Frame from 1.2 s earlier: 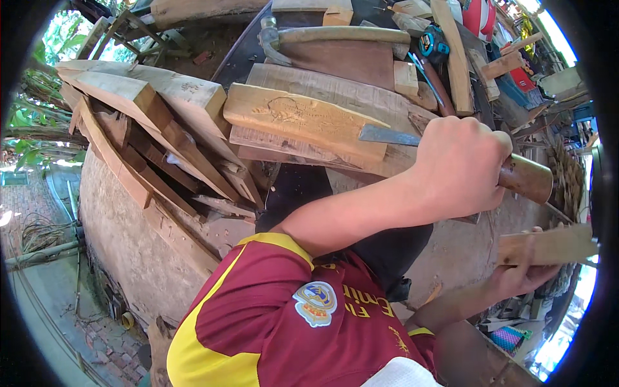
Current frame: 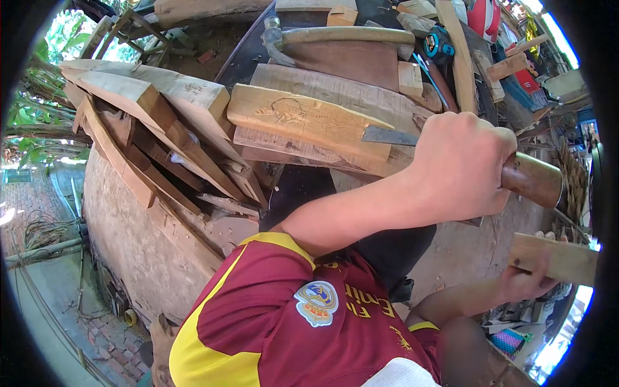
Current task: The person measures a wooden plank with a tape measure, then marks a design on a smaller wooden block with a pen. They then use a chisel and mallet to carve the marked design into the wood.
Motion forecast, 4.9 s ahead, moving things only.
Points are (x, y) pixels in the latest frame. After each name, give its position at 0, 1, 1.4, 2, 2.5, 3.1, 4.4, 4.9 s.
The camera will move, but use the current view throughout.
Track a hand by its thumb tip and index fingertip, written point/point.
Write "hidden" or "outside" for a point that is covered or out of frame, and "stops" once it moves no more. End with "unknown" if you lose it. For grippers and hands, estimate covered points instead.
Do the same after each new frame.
wooden-handled chisel: (464, 158) (458, 154) (455, 156) (453, 155) (454, 150) (447, 143) (458, 149) (446, 142)
plain wooden mallet stick: (553, 259) (549, 201) (542, 207) (545, 217) (539, 234) (534, 202) (546, 262) (537, 246)
left hand: (490, 183)/(487, 161) (485, 179)/(483, 160) (479, 175)/(477, 161) (474, 175)/(472, 162) (476, 168)/(475, 155) (473, 164)/(473, 150) (485, 165)/(483, 152) (472, 159)/(471, 146)
right hand: (541, 244)/(565, 246) (509, 218)/(543, 222) (506, 218)/(535, 226) (510, 222)/(535, 227) (507, 219)/(535, 224) (494, 212)/(521, 208) (528, 241)/(542, 246) (512, 227)/(533, 230)

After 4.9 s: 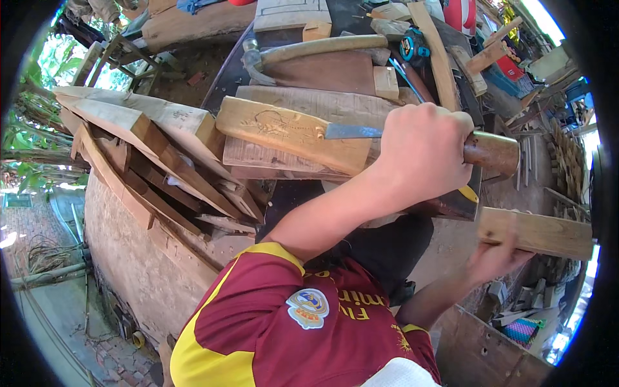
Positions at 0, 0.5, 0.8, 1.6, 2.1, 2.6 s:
wooden-handled chisel: (426, 141) (343, 111) (274, 154) (283, 184) (267, 196) (214, 193)
plain wooden mallet stick: (535, 233) (467, 196) (453, 216) (451, 165) (452, 183) (450, 187)
left hand: (454, 154)/(451, 142) (359, 124)/(346, 104) (297, 158)/(293, 121) (309, 182)/(314, 136) (266, 189)/(282, 153) (233, 176)/(221, 179)
right hand: (507, 217)/(530, 218) (428, 219)/(458, 211) (411, 233)/(441, 227) (425, 207)/(452, 175) (422, 212)/(446, 186) (435, 214)/(446, 185)

